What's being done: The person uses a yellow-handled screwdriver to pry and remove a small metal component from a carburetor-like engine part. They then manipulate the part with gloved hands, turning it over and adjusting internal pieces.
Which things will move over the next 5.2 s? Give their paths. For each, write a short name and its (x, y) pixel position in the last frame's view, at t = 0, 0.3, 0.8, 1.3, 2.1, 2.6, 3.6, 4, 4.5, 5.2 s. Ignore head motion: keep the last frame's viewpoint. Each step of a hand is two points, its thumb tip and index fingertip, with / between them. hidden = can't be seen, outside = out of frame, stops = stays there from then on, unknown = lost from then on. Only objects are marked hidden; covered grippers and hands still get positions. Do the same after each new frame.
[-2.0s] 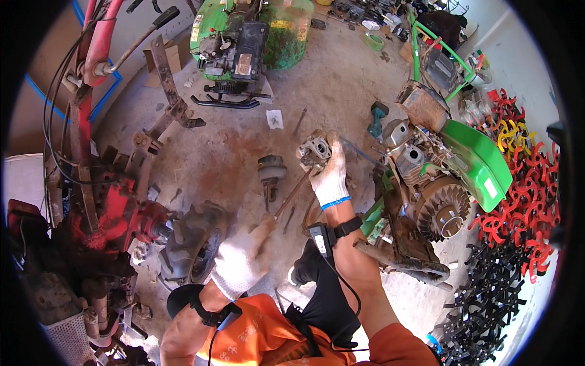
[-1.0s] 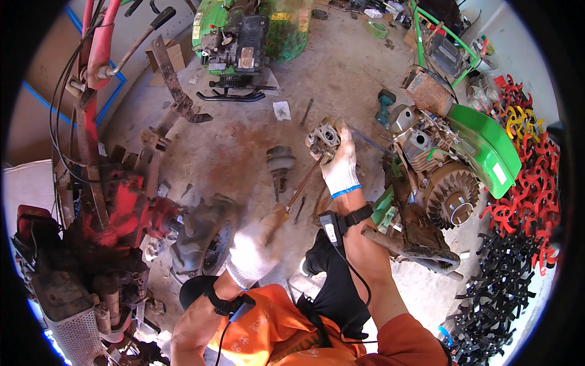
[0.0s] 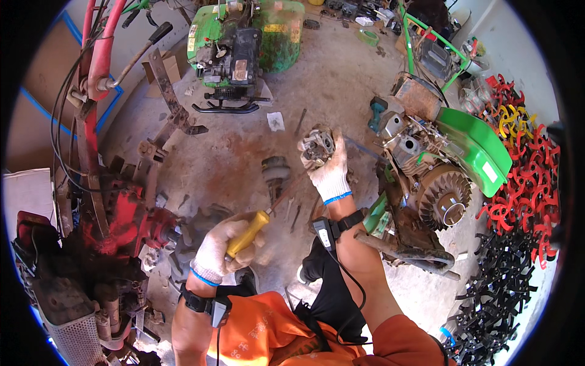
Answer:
yellow-handled screwdriver: (268, 213) (269, 210) (272, 208) (269, 205) (280, 211) (279, 215) (271, 204) (270, 202) (270, 192) (267, 188)
left hand: (244, 220)/(262, 216) (256, 239)/(257, 213) (256, 236)/(257, 213) (251, 232)/(257, 212) (264, 238)/(272, 214) (259, 224)/(275, 222) (254, 234)/(253, 212) (248, 231)/(244, 205) (239, 217)/(231, 197) (228, 204)/(221, 191)
right hand: (340, 128)/(320, 130) (338, 128)/(319, 130) (335, 127)/(313, 129) (329, 129)/(312, 128) (329, 134)/(319, 132) (334, 132)/(316, 130) (338, 128)/(317, 129) (340, 127)/(320, 128) (347, 128)/(329, 126) (349, 129)/(330, 127)

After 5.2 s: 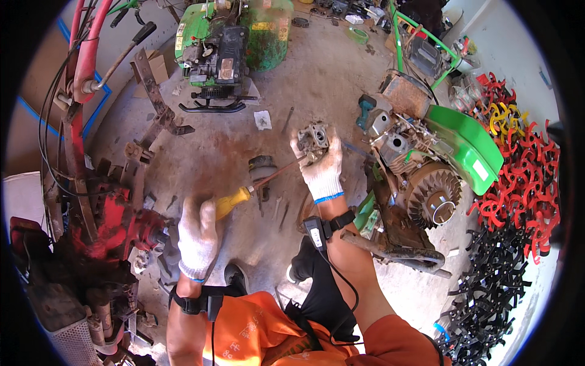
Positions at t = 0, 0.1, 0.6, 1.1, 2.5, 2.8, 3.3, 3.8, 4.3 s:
left hand: (213, 206)/(205, 192) (215, 207)/(208, 193) (217, 209)/(211, 197) (211, 210)/(212, 201) (219, 213)/(212, 196) (219, 213)/(212, 196) (222, 218)/(214, 197) (221, 218)/(210, 195) (226, 217)/(216, 197)

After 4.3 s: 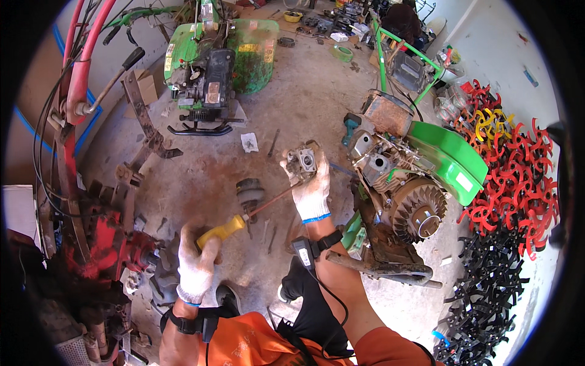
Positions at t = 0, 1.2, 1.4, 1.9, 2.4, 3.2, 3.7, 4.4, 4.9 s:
left hand: (215, 242)/(204, 222) (208, 238)/(204, 224) (208, 238)/(204, 223) (208, 240)/(203, 224) (210, 242)/(207, 231) (205, 232)/(197, 218) (212, 235)/(203, 219) (211, 233)/(206, 221) (206, 232)/(207, 223)

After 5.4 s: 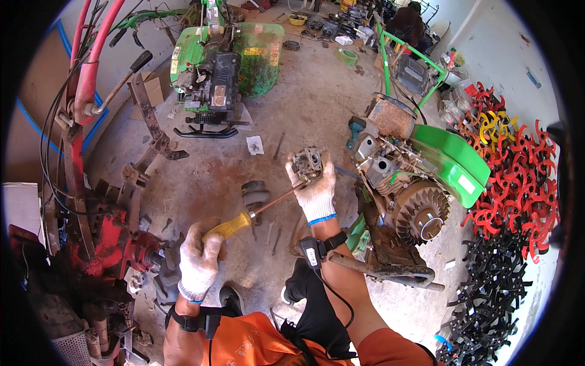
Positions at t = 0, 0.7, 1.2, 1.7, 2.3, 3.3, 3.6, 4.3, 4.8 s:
metal carburetor: (307, 166) (306, 166) (304, 166) (306, 166) (307, 165) (308, 164) (304, 163) (297, 160) (302, 162)
left hand: (216, 235)/(217, 224) (224, 240)/(217, 227) (223, 241)/(220, 231) (220, 241)/(215, 222) (214, 232)/(209, 215) (220, 237)/(213, 218) (210, 227)/(212, 217) (202, 225)/(203, 213) (211, 230)/(216, 223)
right hand: (329, 153)/(311, 150) (326, 153)/(311, 151) (325, 154)/(311, 151) (327, 154)/(312, 150) (329, 154)/(313, 151) (330, 155)/(314, 149) (328, 156)/(311, 147) (315, 158)/(307, 144) (322, 154)/(309, 145)

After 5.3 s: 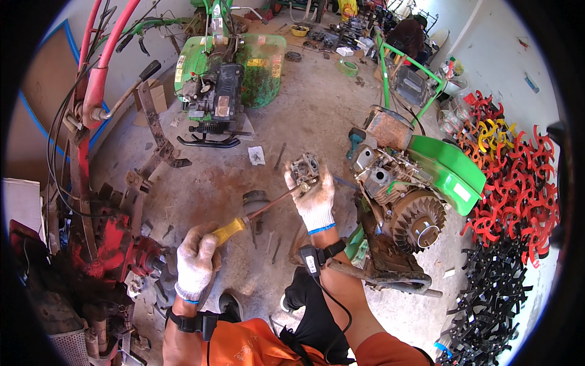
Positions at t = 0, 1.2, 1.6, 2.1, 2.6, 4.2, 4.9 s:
yellow-handled screwdriver: (247, 219) (246, 218) (247, 217) (247, 215) (246, 217) (210, 222) (222, 226)
metal carburetor: (304, 171) (306, 171) (306, 171) (302, 172) (302, 172) (260, 171) (275, 178)
left hand: (211, 236)/(215, 229) (214, 238)/(215, 227) (216, 238)/(216, 227) (217, 241)/(217, 228) (210, 239)/(207, 225) (174, 237)/(175, 225) (189, 242)/(188, 232)
right hand: (327, 165)/(309, 158) (328, 163)/(309, 157) (328, 164)/(309, 158) (323, 164)/(307, 158) (321, 164)/(307, 159) (272, 164)/(269, 159) (292, 164)/(277, 162)

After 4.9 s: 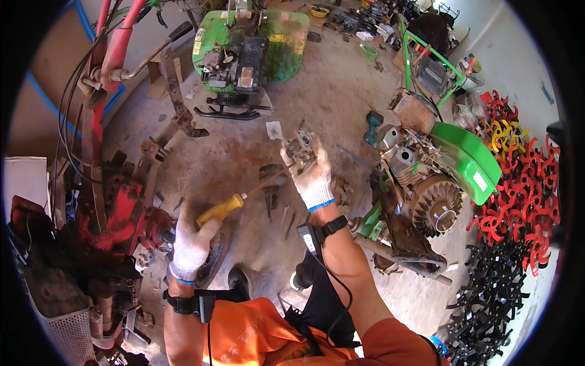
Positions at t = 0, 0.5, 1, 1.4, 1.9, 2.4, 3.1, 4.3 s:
yellow-handled screwdriver: (245, 195) (251, 195) (255, 194) (256, 192) (255, 191) (260, 192) (257, 205) (208, 283)
metal carburetor: (301, 150) (307, 147) (307, 146) (306, 147) (307, 147) (312, 145) (305, 149) (246, 250)
left hand: (209, 211)/(207, 201) (208, 210)/(213, 206) (213, 210)/(219, 207) (221, 219)/(220, 206) (219, 216)/(211, 197) (225, 219)/(214, 195) (215, 219)/(229, 221) (237, 317)/(215, 292)
right hand: (319, 137)/(303, 134) (327, 138)/(311, 134) (326, 138)/(311, 133) (324, 137)/(309, 133) (325, 137)/(312, 133) (328, 138)/(316, 133) (322, 139)/(310, 134) (276, 231)/(241, 227)

